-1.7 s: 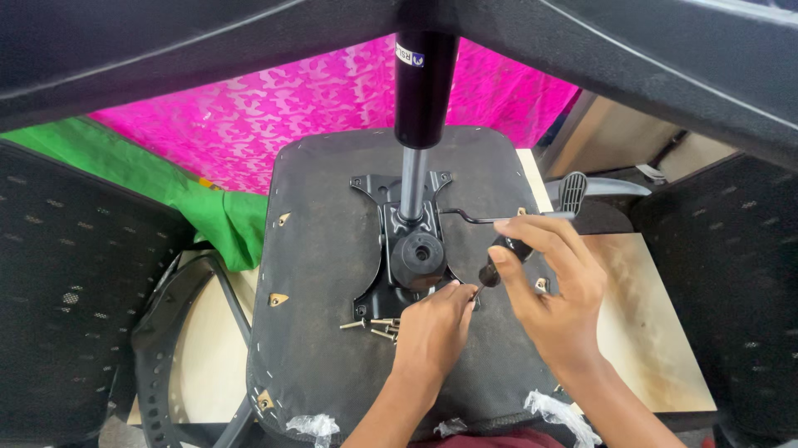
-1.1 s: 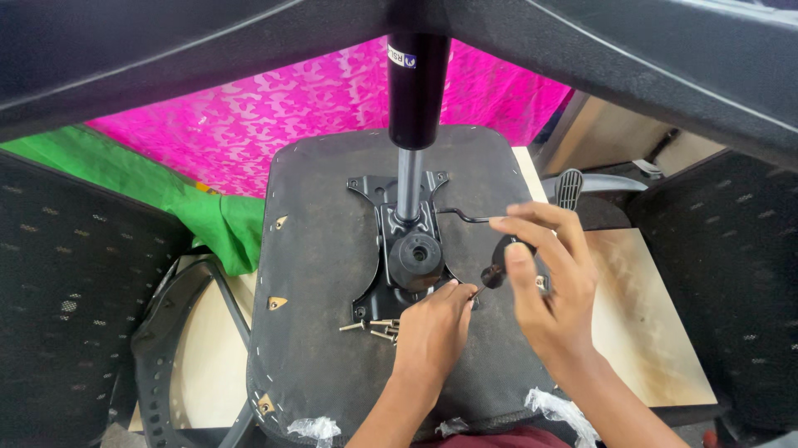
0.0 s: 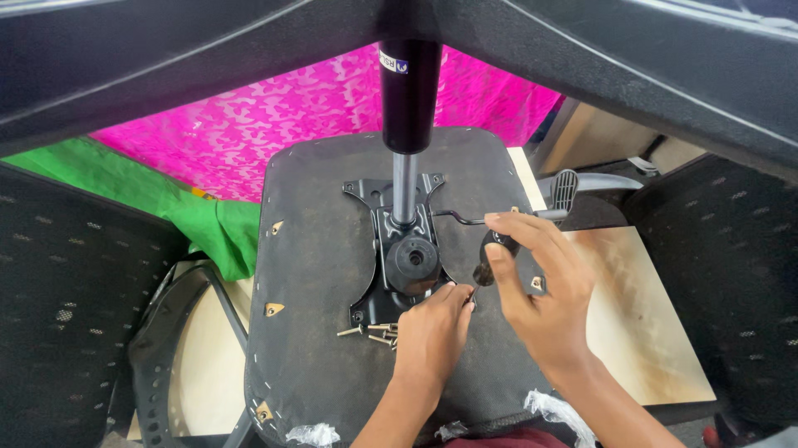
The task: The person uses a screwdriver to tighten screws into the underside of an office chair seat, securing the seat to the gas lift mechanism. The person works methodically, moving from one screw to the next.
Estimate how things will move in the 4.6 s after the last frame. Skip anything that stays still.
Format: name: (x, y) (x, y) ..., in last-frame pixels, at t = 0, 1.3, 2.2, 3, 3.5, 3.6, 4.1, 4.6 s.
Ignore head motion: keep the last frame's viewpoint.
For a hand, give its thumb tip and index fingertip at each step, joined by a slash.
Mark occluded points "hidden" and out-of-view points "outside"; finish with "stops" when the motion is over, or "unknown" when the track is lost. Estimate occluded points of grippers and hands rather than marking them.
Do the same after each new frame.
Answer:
right hand: (492, 243)/(494, 220) (510, 251)/(501, 215) (509, 245)/(498, 212) (507, 252)/(502, 218) (478, 248)/(486, 220) (480, 250)/(493, 220) (512, 255)/(499, 222) (510, 254)/(496, 221)

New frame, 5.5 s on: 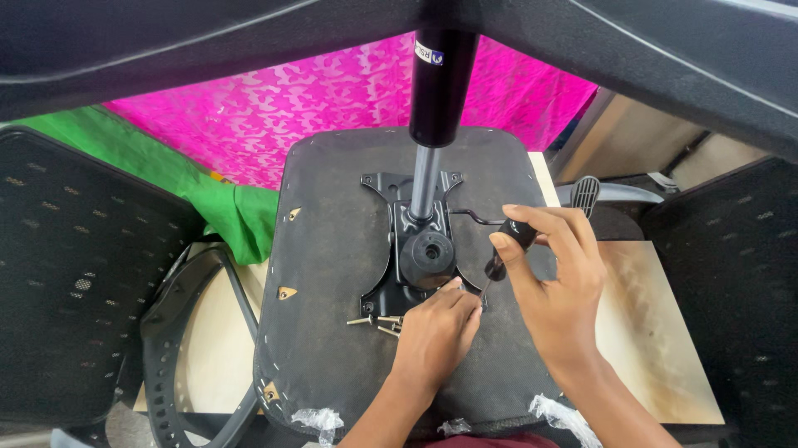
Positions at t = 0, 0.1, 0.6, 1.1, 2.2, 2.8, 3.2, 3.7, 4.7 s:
black-handled screwdriver: (503, 258) (502, 259) (508, 263) (500, 263) (514, 279) (527, 264) (488, 225) (420, 231) (384, 245)
silver screw: (359, 321) (359, 321) (359, 321) (359, 321) (357, 320) (345, 291) (352, 300) (356, 299) (360, 300)
left hand: (477, 311)/(473, 307) (477, 314)/(473, 310) (477, 316)/(475, 307) (474, 316)/(474, 308) (358, 327)/(355, 315) (343, 297)/(344, 278) (353, 304)/(348, 290) (359, 309)/(351, 298) (362, 308)/(354, 303)
right hand: (493, 238)/(510, 211) (492, 238)/(510, 213) (495, 236)/(521, 224) (502, 249)/(509, 218) (500, 236)/(525, 237) (522, 220)/(553, 213) (473, 198)/(516, 170) (404, 214)/(430, 187) (348, 254)/(376, 212)

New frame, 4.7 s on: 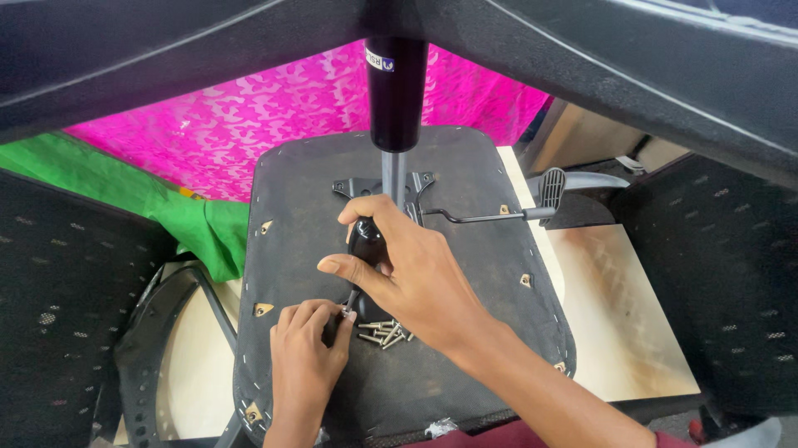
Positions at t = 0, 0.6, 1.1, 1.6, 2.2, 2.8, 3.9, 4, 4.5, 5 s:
black-handled screwdriver: (363, 255) (361, 259) (366, 257) (369, 255) (330, 269) (322, 262) (315, 266) (312, 269) (331, 282) (315, 268)
right hand: (327, 268)/(353, 223) (321, 271)/(348, 226) (332, 259)/(355, 217) (329, 261)/(353, 214) (323, 266)/(296, 218) (304, 283)/(282, 250) (323, 277)/(298, 231) (313, 289)/(291, 244) (293, 299)/(294, 251) (323, 289)/(307, 243)

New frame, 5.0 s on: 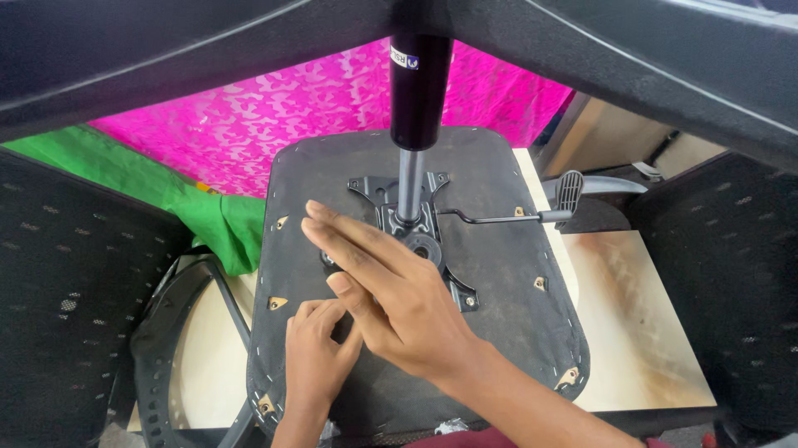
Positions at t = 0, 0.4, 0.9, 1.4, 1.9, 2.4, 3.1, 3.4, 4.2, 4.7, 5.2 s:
black-handled screwdriver: (330, 263) (325, 269) (328, 281) (335, 266) (305, 264) (313, 258) (310, 261) (315, 272) (313, 264) (311, 270) (330, 280)
left hand: (364, 323)/(353, 313) (364, 325)/(357, 305) (358, 323)/(323, 289) (355, 294)/(326, 270) (346, 291)/(331, 272) (351, 298)/(333, 276) (346, 299)/(333, 276) (347, 300)/(333, 284) (344, 301)/(332, 277) (346, 304)/(309, 274) (353, 303)/(324, 276)
right hand: (337, 284)/(323, 237) (337, 283)/(312, 235) (302, 299)/(302, 255) (312, 279)/(305, 238) (310, 276)/(292, 244) (315, 267)/(292, 230) (309, 277)/(289, 233) (312, 290)/(292, 247) (310, 272)/(287, 235) (305, 288)/(285, 246) (300, 295)/(289, 261)

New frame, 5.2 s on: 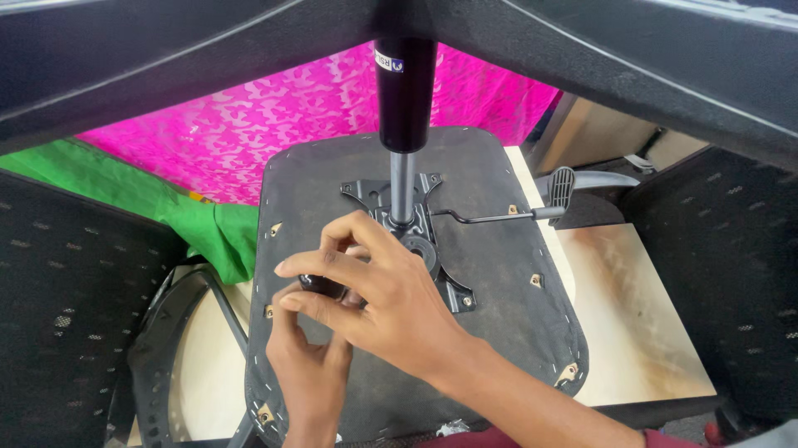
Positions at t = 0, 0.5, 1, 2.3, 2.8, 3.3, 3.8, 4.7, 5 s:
black-handled screwdriver: (324, 285) (311, 270) (315, 283) (311, 267) (318, 279) (315, 270) (312, 272) (310, 268) (319, 272)
right hand: (293, 301)/(281, 268) (299, 285)/(283, 251) (290, 302)/(275, 258) (309, 274)/(282, 238) (292, 290)/(272, 254) (305, 274)/(286, 246) (299, 282)/(281, 249) (308, 273)/(282, 243) (302, 289)/(286, 251)

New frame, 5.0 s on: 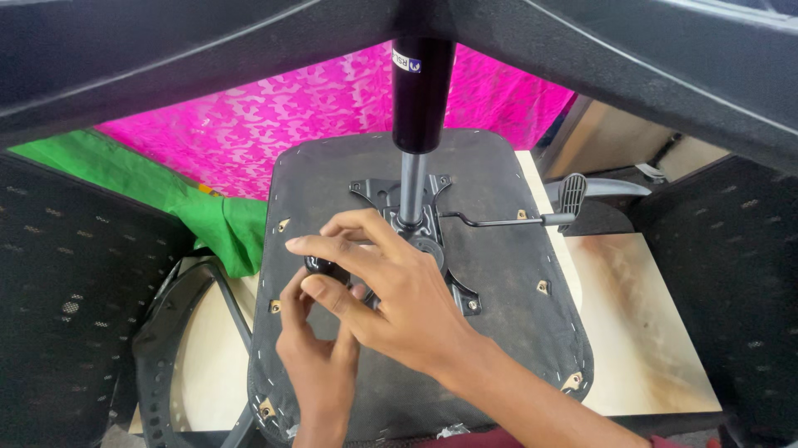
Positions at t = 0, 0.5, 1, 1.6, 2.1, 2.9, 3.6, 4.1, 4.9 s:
left hand: (350, 296)/(318, 271) (350, 297)/(335, 274) (351, 300)/(312, 275) (351, 301)/(306, 270) (349, 299)/(323, 273) (349, 301)/(313, 272) (353, 300)/(321, 271) (342, 297)/(329, 269) (340, 294)/(320, 260)
right hand: (311, 285)/(297, 247) (309, 292)/(302, 252) (311, 281)/(295, 250) (312, 288)/(295, 242) (306, 291)/(294, 253) (313, 286)/(299, 252) (305, 298)/(299, 269) (327, 280)/(303, 252) (321, 271)/(301, 236)

